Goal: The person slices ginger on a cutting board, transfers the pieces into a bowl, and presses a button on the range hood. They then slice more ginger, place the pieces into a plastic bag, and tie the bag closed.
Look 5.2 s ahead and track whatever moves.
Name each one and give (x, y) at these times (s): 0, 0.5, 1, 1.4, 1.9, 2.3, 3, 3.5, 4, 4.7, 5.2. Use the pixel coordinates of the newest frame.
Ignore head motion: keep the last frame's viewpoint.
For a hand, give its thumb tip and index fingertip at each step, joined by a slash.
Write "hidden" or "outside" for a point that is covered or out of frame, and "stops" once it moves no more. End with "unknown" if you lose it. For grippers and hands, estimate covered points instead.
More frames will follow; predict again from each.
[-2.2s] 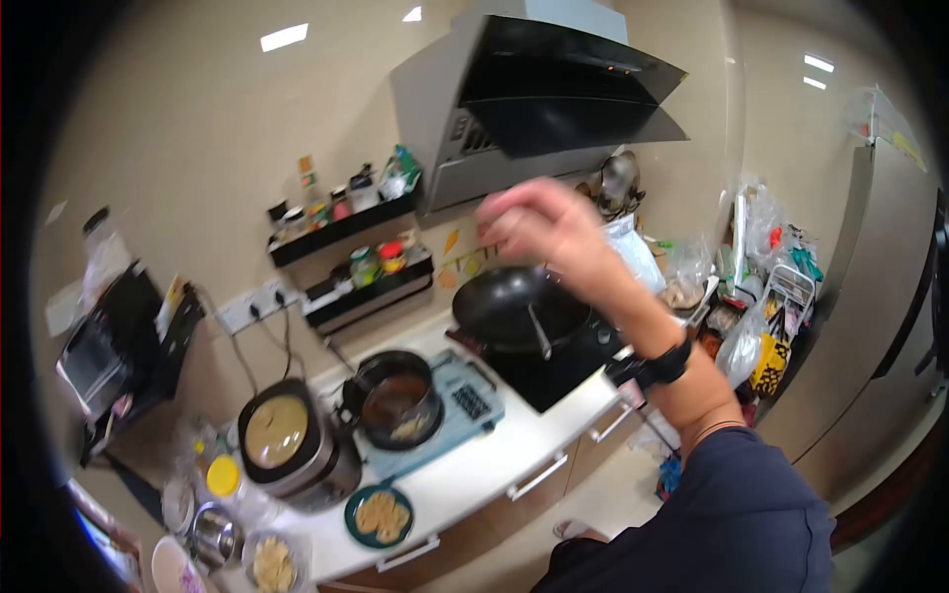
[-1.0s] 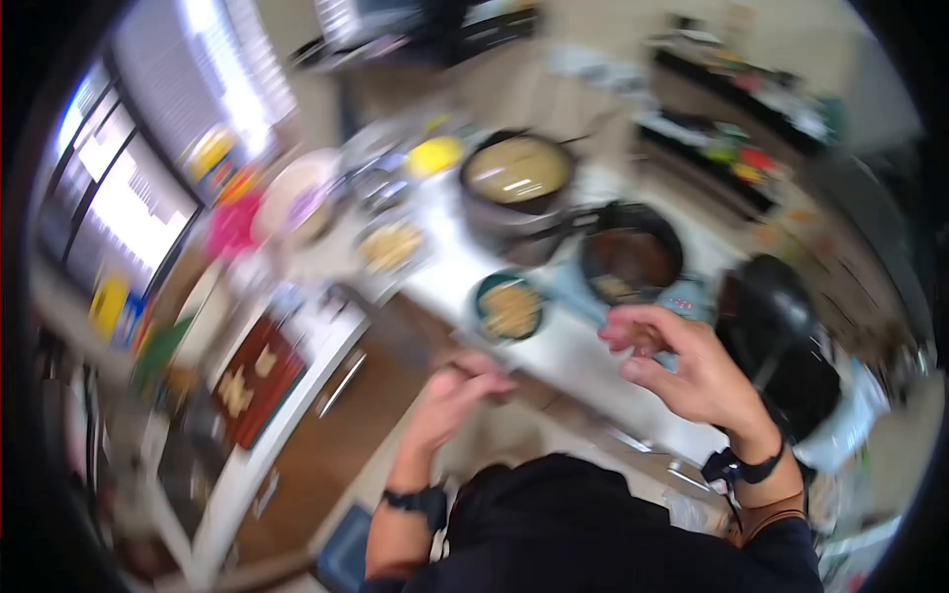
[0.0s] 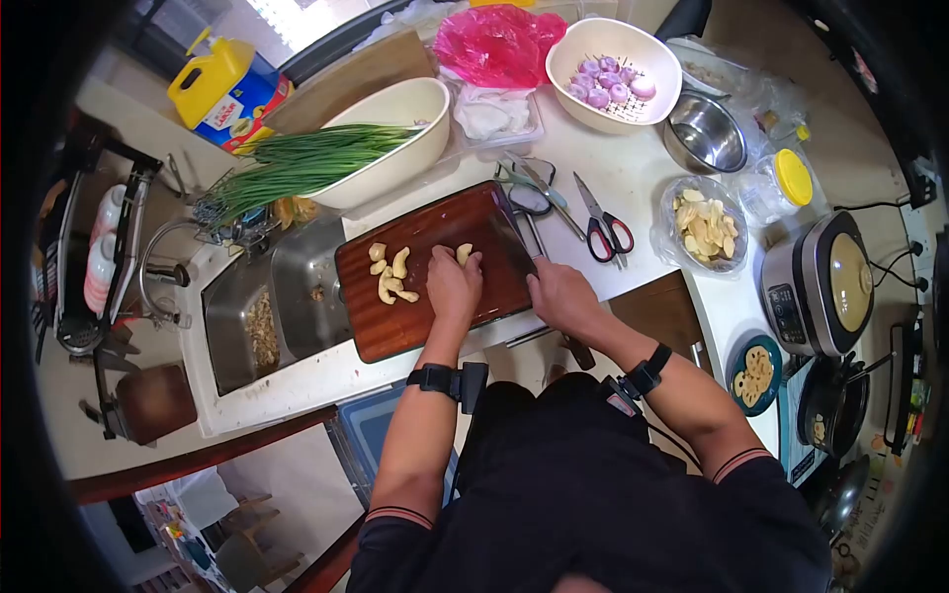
steel cleaver with wooden handle: (519, 245) (486, 235) (477, 237) (477, 237) (485, 250) (485, 252) (479, 247) (476, 246) (473, 246) (477, 253) (472, 244)
left hand: (475, 254)/(452, 255) (469, 249)/(469, 253) (467, 256)/(470, 259) stops
right hand: (531, 278)/(539, 274) (501, 266)/(509, 263) (493, 268)/(499, 266) (494, 267)/(501, 266) (503, 286)/(512, 285) (503, 287)/(513, 289) (495, 280)/(505, 283) unknown

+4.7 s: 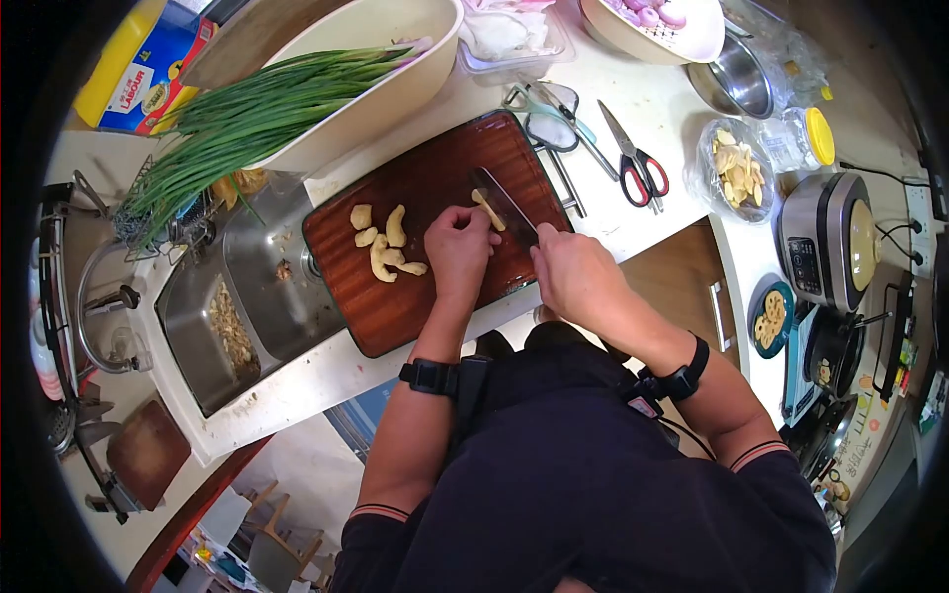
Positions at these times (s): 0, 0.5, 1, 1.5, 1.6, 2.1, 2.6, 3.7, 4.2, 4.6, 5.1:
steel cleaver with wooden handle: (509, 209) (498, 197) (493, 192) (496, 193) (495, 192) (494, 192) (496, 190) hidden (507, 210) (503, 204) (492, 195)
right hand: (537, 251)/(551, 251) (525, 242)/(540, 244) (516, 235)/(530, 234) (521, 233)/(535, 232) (518, 236)/(531, 236) (522, 235)/(534, 234) (525, 232)/(536, 232) unknown

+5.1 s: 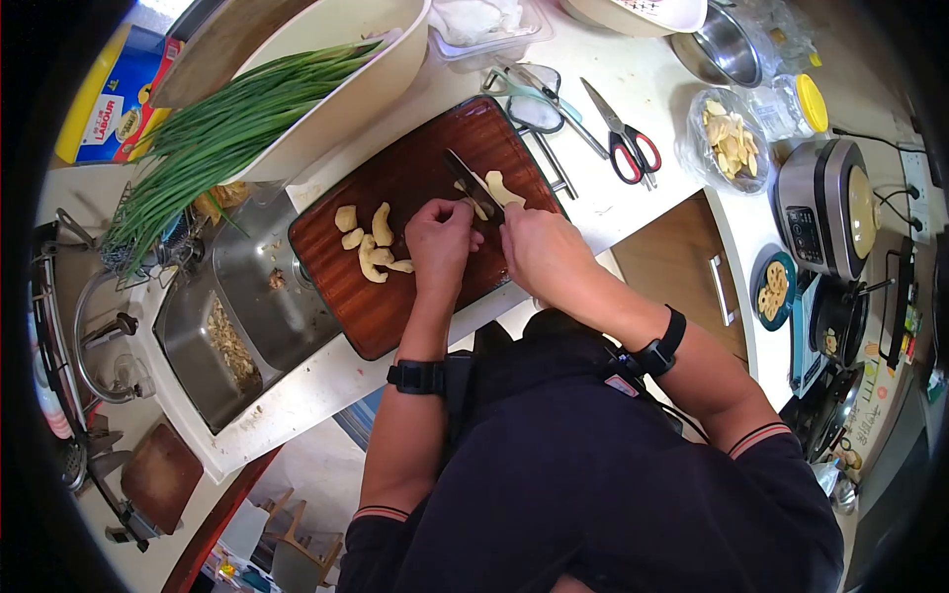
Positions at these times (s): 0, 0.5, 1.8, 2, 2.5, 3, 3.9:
steel cleaver with wooden handle: (477, 184) (505, 153) (564, 192) (561, 200) (549, 225) (745, 215) (568, 171)
curved peeled ginger piece: (474, 202) (496, 202) (500, 197) (504, 194) (511, 188) (744, 162) hidden
left hand: (469, 201)/(470, 213) (469, 197)/(466, 210) (485, 222)/(455, 186) (498, 227)/(466, 183) (517, 217)/(492, 174) (742, 176)/(757, 156) (488, 204)/(483, 195)
right hand: (516, 240)/(518, 231) (535, 191)/(559, 190) (588, 214)/(594, 209) (585, 217)/(588, 212) (565, 236)/(575, 230) (750, 233)/(749, 231) (612, 196)/(612, 184)

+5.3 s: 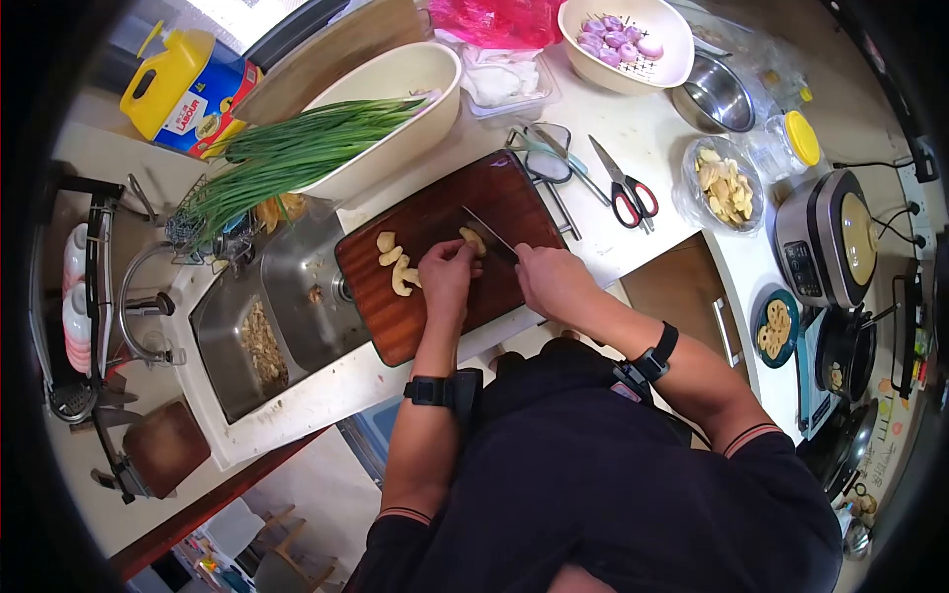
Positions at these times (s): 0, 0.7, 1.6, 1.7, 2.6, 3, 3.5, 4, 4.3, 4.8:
steel cleaver with wooden handle: (492, 233) (483, 239) (485, 242) (487, 242) (477, 230) (475, 237) (475, 226) (471, 235) stops
right hand: (519, 269)/(530, 265) (511, 272)/(520, 267) (515, 277)/(523, 274) (516, 278)/(524, 275) (509, 264)/(519, 263) (506, 272)/(514, 271) (502, 265)/(513, 263) (501, 272)/(511, 271) (492, 266)/(504, 266) (504, 270)/(505, 266)

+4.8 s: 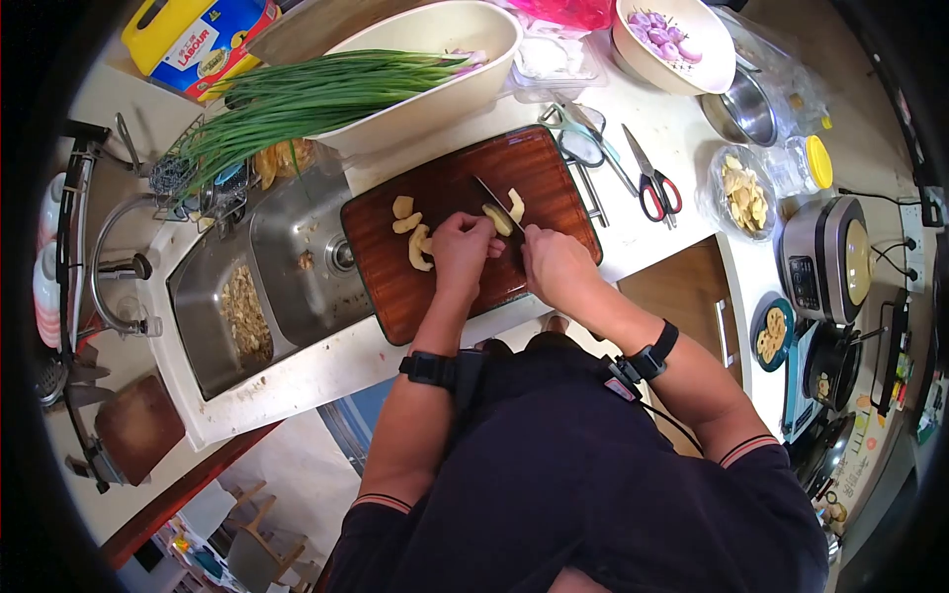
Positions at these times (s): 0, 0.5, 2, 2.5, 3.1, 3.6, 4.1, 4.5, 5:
steel cleaver with wooden handle: (501, 208) (507, 215) (503, 219) (493, 208) (511, 228) (565, 228) (590, 248) (754, 265) (721, 222)
curved peeled ginger piece: (498, 219) (495, 221) (504, 219) (510, 214) (509, 215) (509, 216) (567, 202) (771, 200) hidden
left hand: (487, 220)/(488, 225) (487, 221)/(488, 226) (488, 221)/(489, 227) (489, 220)/(489, 226) (446, 202)/(503, 197) (481, 230)/(472, 210) (573, 218)/(556, 185) (761, 208)/(765, 181) (629, 208)/(625, 208)
right hand: (536, 250)/(536, 245) (537, 257)/(547, 258) (543, 266)/(543, 261) (529, 257)/(530, 252) (537, 245)/(552, 247) (582, 244)/(600, 250) (600, 263)/(613, 266) (759, 286)/(760, 289) (735, 252)/(735, 249)

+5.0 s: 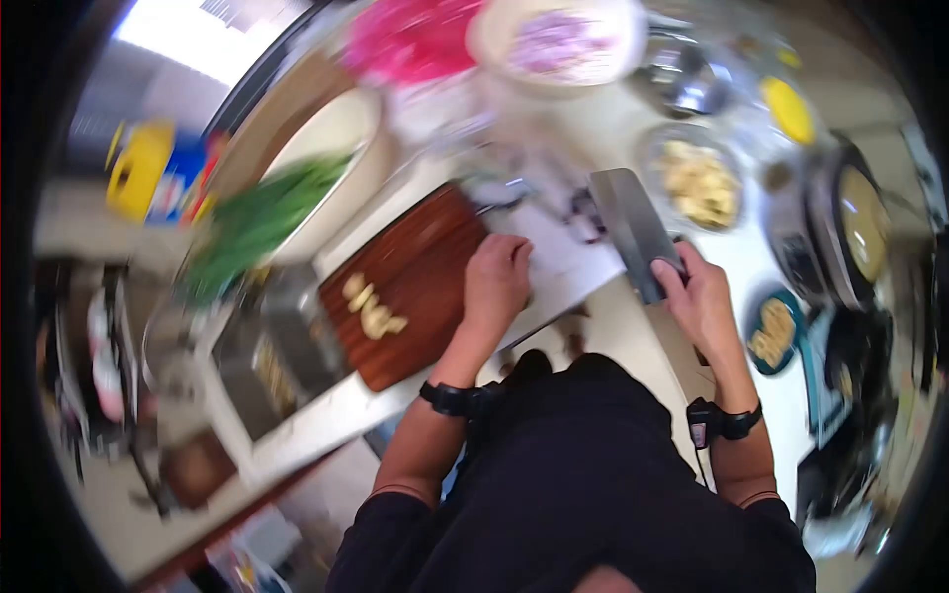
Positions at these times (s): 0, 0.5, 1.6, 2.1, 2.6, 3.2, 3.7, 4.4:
steel cleaver with wooden handle: (635, 234) (457, 266) (430, 283) (428, 281) (434, 298) (421, 288) (425, 299) (415, 286)
small round ginger chunk: (353, 286) (352, 284) (420, 294) (427, 290) stops
left hand: (525, 248)/(524, 248) (348, 283)/(339, 276) (421, 298)/(410, 290) (420, 295)/(417, 290) stops
right hand: (657, 266)/(664, 259) (488, 293)/(500, 287) (456, 316)/(468, 312) (459, 312)/(470, 310) (465, 326)/(475, 322) (463, 316)/(463, 310) (457, 326)/(467, 322) (455, 316)/(456, 310)

